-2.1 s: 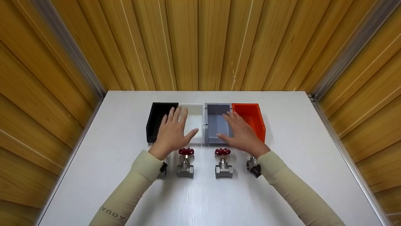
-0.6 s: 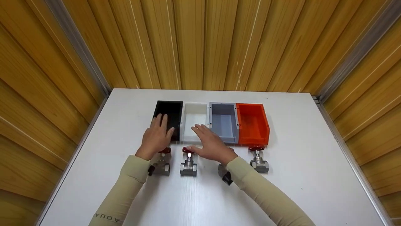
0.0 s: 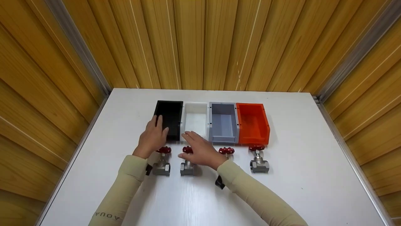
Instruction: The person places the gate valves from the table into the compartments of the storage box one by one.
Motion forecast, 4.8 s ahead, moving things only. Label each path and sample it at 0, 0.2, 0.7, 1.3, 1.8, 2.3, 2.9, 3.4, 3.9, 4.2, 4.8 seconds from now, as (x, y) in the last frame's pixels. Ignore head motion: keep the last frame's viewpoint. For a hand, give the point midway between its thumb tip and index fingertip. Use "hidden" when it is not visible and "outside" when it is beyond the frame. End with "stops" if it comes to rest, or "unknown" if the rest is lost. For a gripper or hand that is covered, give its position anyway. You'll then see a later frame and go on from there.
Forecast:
left hand: (167, 124) (166, 124) (164, 123) (158, 124) (156, 126) (158, 130) stops
right hand: (184, 146) (181, 148) (175, 150) (168, 156) (168, 157) (167, 157) (164, 161) (165, 163) (166, 160) stops

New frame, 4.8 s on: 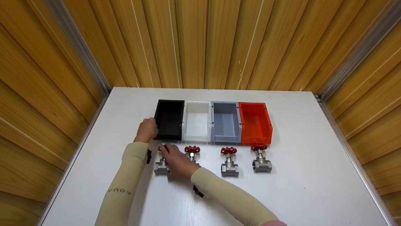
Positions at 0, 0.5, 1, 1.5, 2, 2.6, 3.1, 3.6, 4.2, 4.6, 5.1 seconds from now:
metal gate valve with red handwheel: (163, 161) (164, 157) (165, 152) (165, 149) (166, 146) (167, 140) (166, 138) (166, 136) (165, 134) (165, 131) (165, 128)
right hand: (169, 157) (170, 152) (169, 152) (168, 150) (170, 147) (171, 141) (170, 139) (170, 137) (169, 134) (169, 130) (170, 127)

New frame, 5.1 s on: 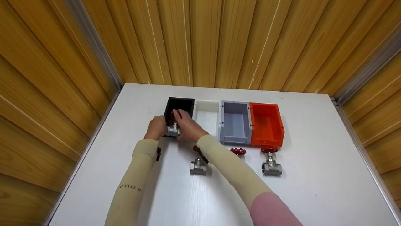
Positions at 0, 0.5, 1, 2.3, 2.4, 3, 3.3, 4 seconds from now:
right hand: (179, 125) (180, 123) (181, 121) (180, 119) stops

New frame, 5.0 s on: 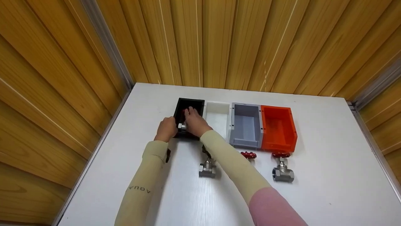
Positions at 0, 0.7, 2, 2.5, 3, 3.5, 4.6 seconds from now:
metal gate valve with red handwheel: (184, 122) (191, 120) stops
left hand: (178, 128) (178, 127) (191, 116) (198, 118) (202, 119) (206, 120) (208, 123)
right hand: (189, 118) (192, 119) (200, 119) (205, 121) (209, 124) (211, 127) (211, 143)

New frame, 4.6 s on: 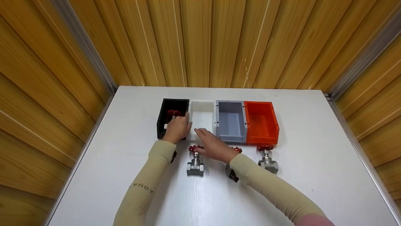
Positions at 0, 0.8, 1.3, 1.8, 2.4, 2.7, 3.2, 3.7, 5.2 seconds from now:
metal gate valve with red handwheel: (195, 162) (195, 162) (195, 162) (195, 162) (195, 162) (195, 161) (196, 161) (196, 158) (201, 141)
right hand: (197, 141) (197, 154) (198, 162) (198, 163) (197, 163) (198, 163) (199, 162) (199, 159) (203, 142)

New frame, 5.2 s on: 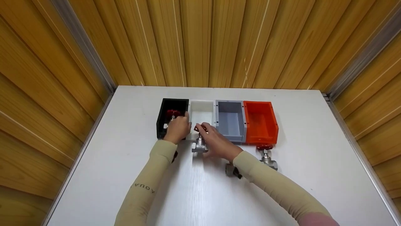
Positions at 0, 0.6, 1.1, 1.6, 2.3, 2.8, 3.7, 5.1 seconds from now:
metal gate valve with red handwheel: (200, 141) (200, 133) (199, 130) (200, 128) (200, 124) stops
right hand: (203, 142) (203, 135) (202, 132) (203, 129) (203, 126) (204, 122) (201, 122) (203, 119)

